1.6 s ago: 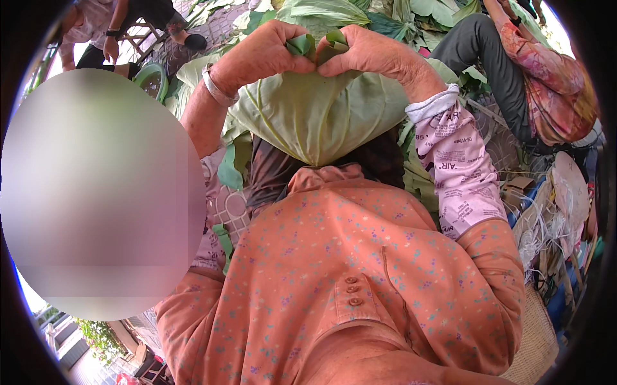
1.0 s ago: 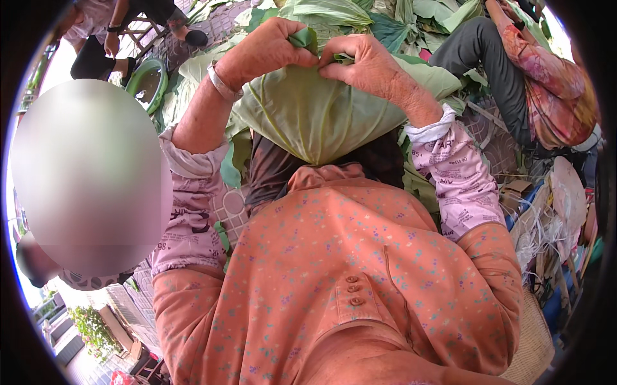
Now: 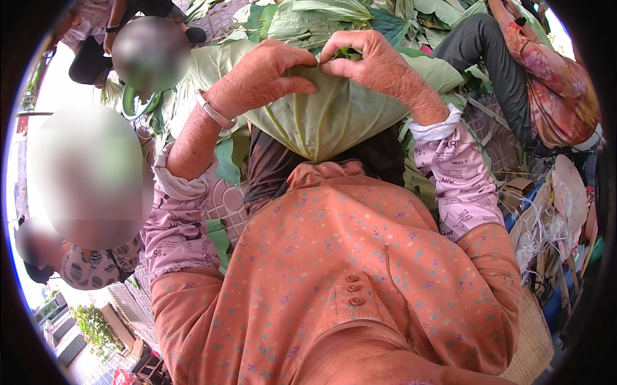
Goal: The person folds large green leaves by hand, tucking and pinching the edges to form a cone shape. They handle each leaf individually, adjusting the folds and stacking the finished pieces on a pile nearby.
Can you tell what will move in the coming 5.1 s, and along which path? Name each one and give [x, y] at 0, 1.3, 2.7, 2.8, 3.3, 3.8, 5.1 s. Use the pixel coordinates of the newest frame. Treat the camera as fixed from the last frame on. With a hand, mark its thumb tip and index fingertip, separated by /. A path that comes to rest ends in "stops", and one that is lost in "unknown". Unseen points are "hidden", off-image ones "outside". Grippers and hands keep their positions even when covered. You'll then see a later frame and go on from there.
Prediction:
large green lotus leaf: [323, 104] [328, 109] [311, 105] [315, 104] [307, 109] [306, 108] [300, 111]
left hand: [308, 90]/[315, 64] [318, 74]/[321, 69] [301, 71]/[302, 69] [301, 70]/[300, 68] [302, 74]/[302, 73] [298, 84]/[303, 77] [301, 81]/[304, 75]
right hand: [329, 68]/[328, 61] [329, 67]/[329, 62] [322, 40]/[324, 14] [327, 40]/[327, 18] [314, 90]/[317, 79] [317, 82]/[316, 79] [309, 106]/[314, 91]

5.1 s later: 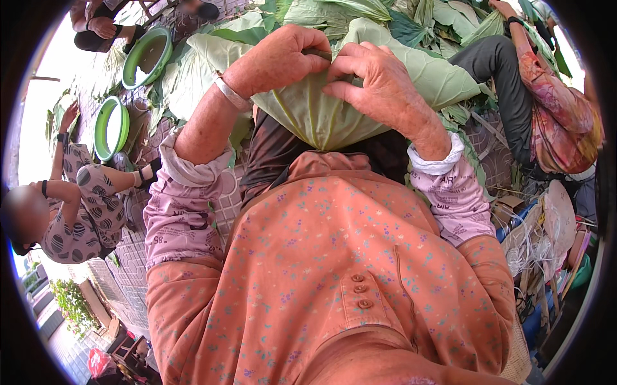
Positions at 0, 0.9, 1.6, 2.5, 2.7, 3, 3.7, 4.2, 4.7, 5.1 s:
large green lotus leaf: [318, 96] [316, 97] [329, 104] [328, 105] [328, 106] [329, 107] [322, 104] [328, 106] [334, 107] [339, 104]
left hand: [323, 66]/[327, 61] [328, 65]/[331, 56] [324, 96]/[327, 88] [322, 87]/[329, 83] [318, 97]/[325, 93] [313, 97]/[319, 93] [315, 86]/[320, 81] [317, 95]/[319, 87] [318, 105]/[322, 99] [317, 113]/[318, 110]
right hand: [330, 93]/[336, 79] [335, 100]/[338, 89] [341, 93]/[345, 86] [341, 100]/[340, 87] [342, 97]/[342, 88] [342, 95]/[344, 87] [335, 94]/[338, 84] [336, 92]/[336, 89] [340, 89]/[341, 88] [339, 85]/[342, 83]

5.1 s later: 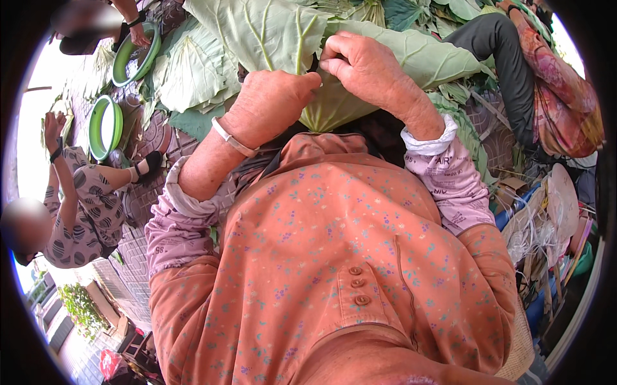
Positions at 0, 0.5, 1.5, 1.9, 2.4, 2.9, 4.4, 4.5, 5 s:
large green lotus leaf: [330, 82] [328, 47] [332, 45] outside outside outside [345, 25] [346, 28] [345, 36]
left hand: [307, 92]/[308, 89] [303, 83]/[300, 75] [300, 57]/[307, 35] [296, 39]/[316, 28] outside outside [344, 6]/[350, 3] [347, 8]/[351, 5] [350, 8]/[350, 6]
right hand: [328, 62]/[331, 59] [322, 83]/[318, 69] [316, 79]/[313, 81] outside outside outside [360, 1]/outside [359, 4]/outside [360, 9]/[359, 4]

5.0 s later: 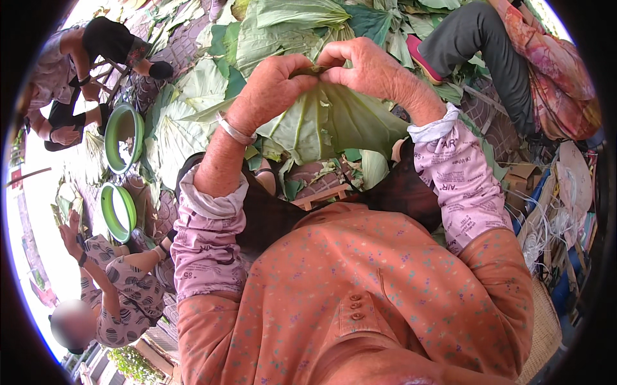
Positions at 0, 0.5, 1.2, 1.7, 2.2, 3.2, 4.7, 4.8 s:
large green lotus leaf: [318, 117] [307, 124] [295, 108] [264, 102] [271, 112] [294, 131] [288, 130] [288, 131]
fan-shaped lotus leaf section: hidden hidden [347, 90] [361, 74] [342, 53] [341, 69] [347, 65] [347, 66]
left hand: [314, 80]/[314, 73] [309, 71]/[304, 65] [302, 59]/[301, 55] [247, 58]/[250, 48] [267, 65]/[264, 62] [307, 58]/[306, 54] [302, 56]/[298, 52] [301, 55]/[297, 52]
right hand: [326, 77]/[323, 67] [321, 69]/[322, 62] [324, 49]/[326, 44] [359, 20]/[357, 16] [368, 23]/[363, 18] [351, 47]/[338, 38] [375, 39]/[366, 28] [375, 39]/[366, 29]

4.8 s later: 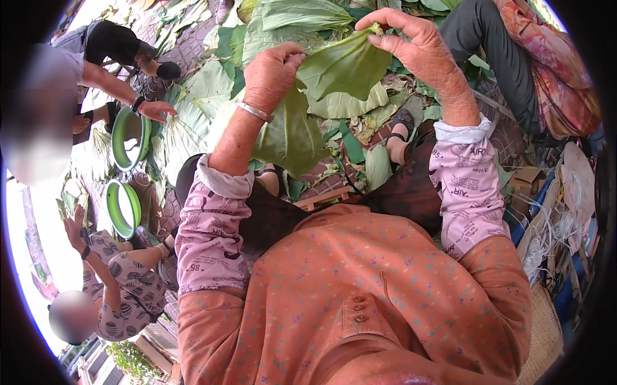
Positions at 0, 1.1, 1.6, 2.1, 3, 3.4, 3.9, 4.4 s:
large green lotus leaf: [289, 130] [286, 132] [279, 133] [288, 135] [283, 135] [273, 133] [256, 142] [270, 164]
fan-shaped lotus leaf section: [345, 65] [348, 60] [358, 58] [353, 58] [358, 58] [364, 54] [364, 40] [282, 33]
left hand: [302, 56]/[298, 53] [281, 55]/[278, 56] [274, 52]/[269, 43] [287, 56]/[283, 57] [279, 55]/[276, 56] [256, 56]/[254, 61] [239, 72]/[234, 77] [318, 104]/[303, 103]
right hand: [371, 38]/[362, 28] [389, 32]/[379, 22] [404, 30]/[393, 18] [398, 37]/[389, 26] [413, 30]/[404, 17] [429, 26]/[421, 10] [442, 16]/outside outside

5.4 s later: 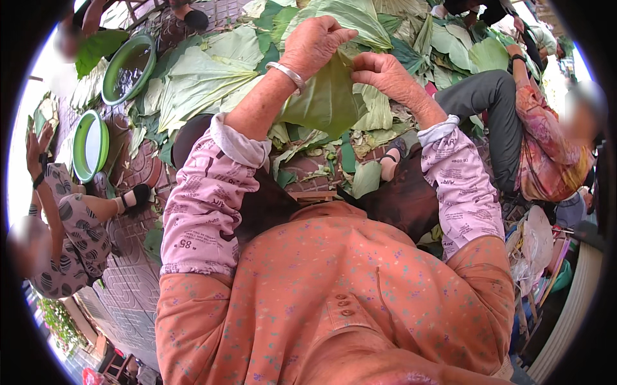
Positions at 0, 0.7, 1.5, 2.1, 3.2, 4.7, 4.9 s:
large green lotus leaf: [325, 96] [357, 91] [345, 88] [357, 86] [354, 86] [336, 79] [331, 77]
left hand: [354, 36]/[337, 36] [369, 62]/[371, 57] [358, 56]/[358, 50] [366, 59]/[365, 53] [365, 56]/[364, 48] [339, 33]/[338, 24] [333, 31]/[332, 21]
right hand: [354, 74]/[348, 67] [380, 64]/[378, 53] [373, 67]/[368, 56] [380, 73]/[376, 70] [389, 76]/[387, 75] [408, 83]/[407, 82] [416, 93]/[414, 92]

